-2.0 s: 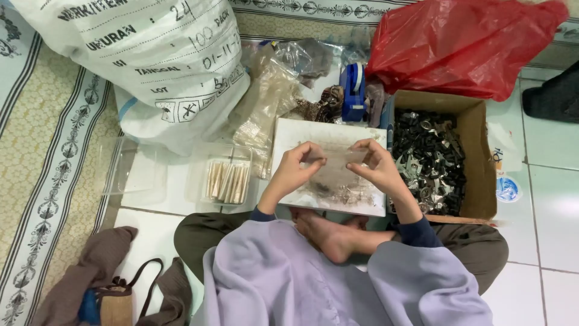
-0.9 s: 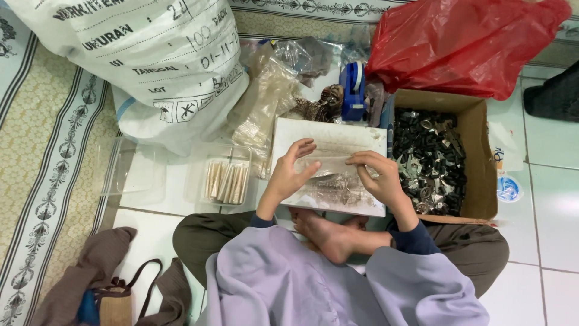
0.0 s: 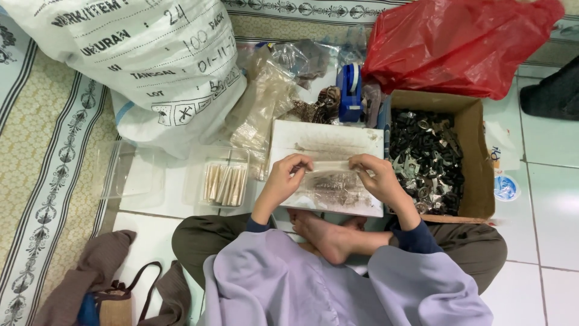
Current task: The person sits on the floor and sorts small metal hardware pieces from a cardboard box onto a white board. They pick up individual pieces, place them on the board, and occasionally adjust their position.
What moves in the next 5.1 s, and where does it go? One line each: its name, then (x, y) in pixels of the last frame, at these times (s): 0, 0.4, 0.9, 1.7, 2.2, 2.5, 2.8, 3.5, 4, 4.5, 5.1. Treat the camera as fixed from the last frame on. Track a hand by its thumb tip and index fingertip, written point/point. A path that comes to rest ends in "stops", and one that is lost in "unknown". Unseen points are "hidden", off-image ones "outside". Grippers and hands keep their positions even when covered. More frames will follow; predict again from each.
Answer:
clear plastic wrapper: (331, 167) (331, 175) (327, 162) (329, 161) (332, 158) (330, 155) (331, 159) (328, 163) (330, 161) (333, 156) (342, 150)
left hand: (303, 168)/(311, 170) (314, 182)/(313, 175) (306, 165)/(308, 163) (312, 164)/(316, 160) (316, 162)/(321, 153) (317, 161)/(318, 158) (325, 165)/(321, 160) (317, 160)/(319, 157) (323, 163)/(318, 159) (327, 157)/(326, 153) (331, 149)/(331, 160)
right hand: (358, 167)/(349, 166) (351, 180)/(347, 174) (351, 166)/(344, 164) (348, 165)/(343, 164) (345, 161)/(346, 151) (344, 162)/(342, 158) (339, 168)/(339, 159) (343, 166)/(340, 165) (338, 166)/(339, 154) (340, 161)/(340, 152) (359, 151)/(356, 144)

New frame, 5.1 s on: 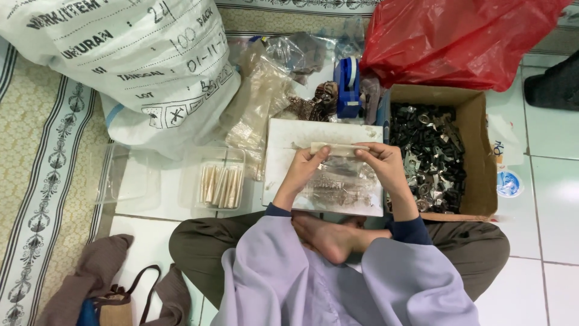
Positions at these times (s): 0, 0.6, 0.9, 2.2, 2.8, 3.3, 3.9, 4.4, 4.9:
clear plastic wrapper: (337, 149) (336, 153) (334, 153) (301, 144) (301, 144) (303, 147) (302, 147) (300, 145) (295, 145)
left hand: (326, 149)/(326, 160) (331, 156)/(330, 148) (330, 155)/(331, 141) (299, 148)/(296, 151) (299, 147)/(296, 150) (300, 150)/(296, 151) (299, 151)/(297, 154) (290, 152)/(291, 155) (290, 155)/(291, 157)
right hand: (356, 151)/(352, 143) (350, 163)/(350, 147) (350, 158)/(346, 147) (353, 98)/(354, 98) (355, 101)/(358, 104) (351, 109)/(355, 113) (354, 111)/(355, 112) (311, 150)/(308, 141) (296, 150)/(293, 147)

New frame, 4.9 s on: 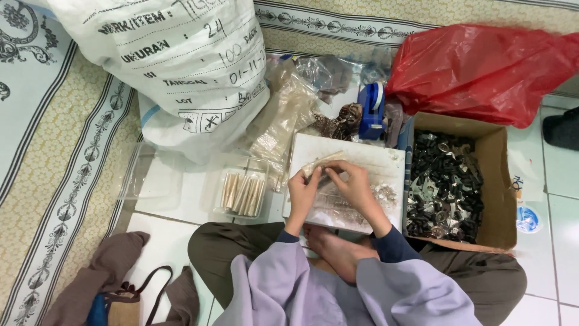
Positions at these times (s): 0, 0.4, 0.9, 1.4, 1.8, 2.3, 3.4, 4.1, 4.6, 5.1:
clear plastic wrapper: (322, 164) (323, 166) (324, 170) (316, 182) (280, 181) (203, 177) (217, 186) (222, 185) hidden hidden
left hand: (315, 173)/(315, 175) (320, 175)/(321, 175) (316, 175)/(317, 182) (314, 182)/(313, 185) (281, 186)/(277, 182) (207, 183)/(203, 184) (218, 194)/(214, 189) (223, 188)/(221, 183) (225, 185)/(215, 174) (302, 162)/(299, 143)
right hand: (325, 170)/(322, 166) (326, 172)/(325, 168) (329, 190)/(345, 147) (320, 190)/(318, 180) (286, 183)/(283, 178) (228, 181)/(222, 169) (228, 191)/(219, 173) (231, 192)/(221, 177) (240, 191)/(229, 176) (311, 175)/(305, 154)

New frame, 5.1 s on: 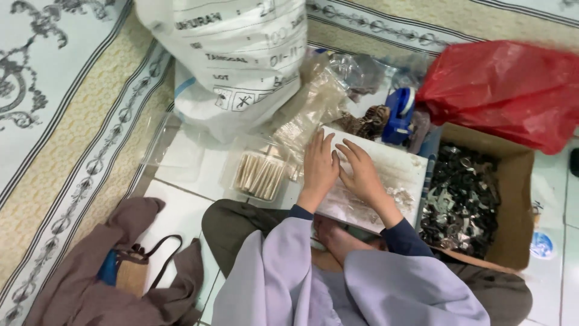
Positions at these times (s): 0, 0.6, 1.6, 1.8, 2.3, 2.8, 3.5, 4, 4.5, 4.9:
left hand: (332, 152)/(333, 133) (450, 203)/(461, 186) (431, 217)/(434, 212) (429, 221)/(431, 213) (433, 215)/(437, 207) (426, 215)/(433, 205) (429, 214)/(435, 208) (427, 217)/(429, 207) (430, 216)/(428, 212) (471, 214)/(464, 201)
right hand: (339, 166)/(336, 144) (454, 211)/(470, 189) (446, 220)/(454, 202) (442, 221)/(452, 207) (473, 210)/(487, 213) (440, 217)/(444, 209) (444, 214)/(454, 217) (441, 214)/(449, 213) (442, 213)/(441, 211) (469, 212)/(466, 207)

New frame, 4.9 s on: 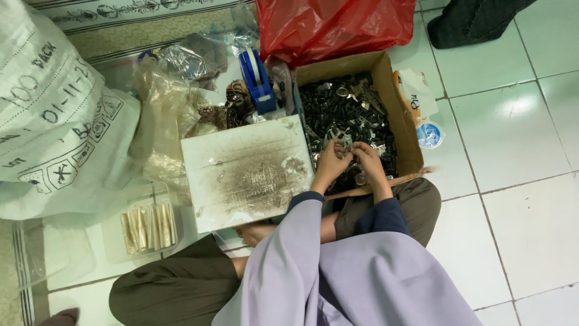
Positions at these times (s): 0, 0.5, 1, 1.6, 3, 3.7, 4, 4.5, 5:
small silver metal piece: (345, 145) (346, 146) (348, 145) (348, 140) (262, 151) stops
left hand: (350, 155)/(343, 144) (346, 142)/(346, 141) (345, 149)/(345, 147) (344, 145)/(345, 144) (253, 165)/(247, 160) (246, 160)/(241, 155) (309, 147)/(304, 138) (331, 174)/(329, 161) (332, 173)/(328, 170)
right hand: (353, 151)/(349, 147) (348, 151)/(347, 145) (354, 145)/(352, 142) (351, 146)/(354, 134) (263, 151)/(264, 148) (284, 139)/(288, 132) (335, 147)/(340, 136) (341, 176)/(342, 155) (338, 176)/(339, 165)

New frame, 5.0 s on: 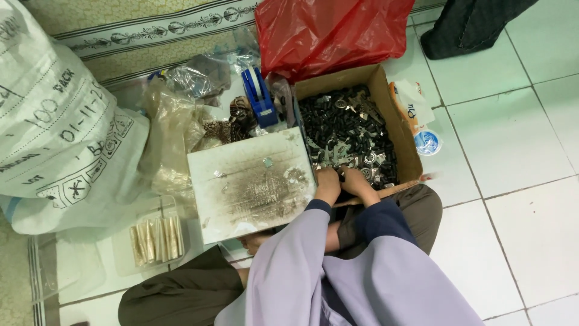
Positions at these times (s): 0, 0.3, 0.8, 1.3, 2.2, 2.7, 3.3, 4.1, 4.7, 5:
small silver metal piece: hidden hidden (340, 153) (340, 151) (342, 150) (345, 155) (242, 153) (246, 163) stops
left hand: (333, 181)/(329, 178) (339, 177)/(337, 178) (337, 157)/(336, 157) (337, 156)/(337, 156) (335, 153)/(338, 148) (344, 158)/(344, 155) (241, 155)/(242, 148) (247, 167)/(246, 163) (250, 170)/(244, 165) (247, 170)/(241, 164)
right hand: (339, 183)/(339, 173) (340, 172)/(338, 165) (355, 154)/(355, 143) (358, 152)/(359, 144) (351, 154)/(350, 147) (348, 152)/(345, 149) (350, 149)/(348, 147) (254, 161)/(254, 157) (251, 167)/(254, 163) (252, 167)/(253, 162)

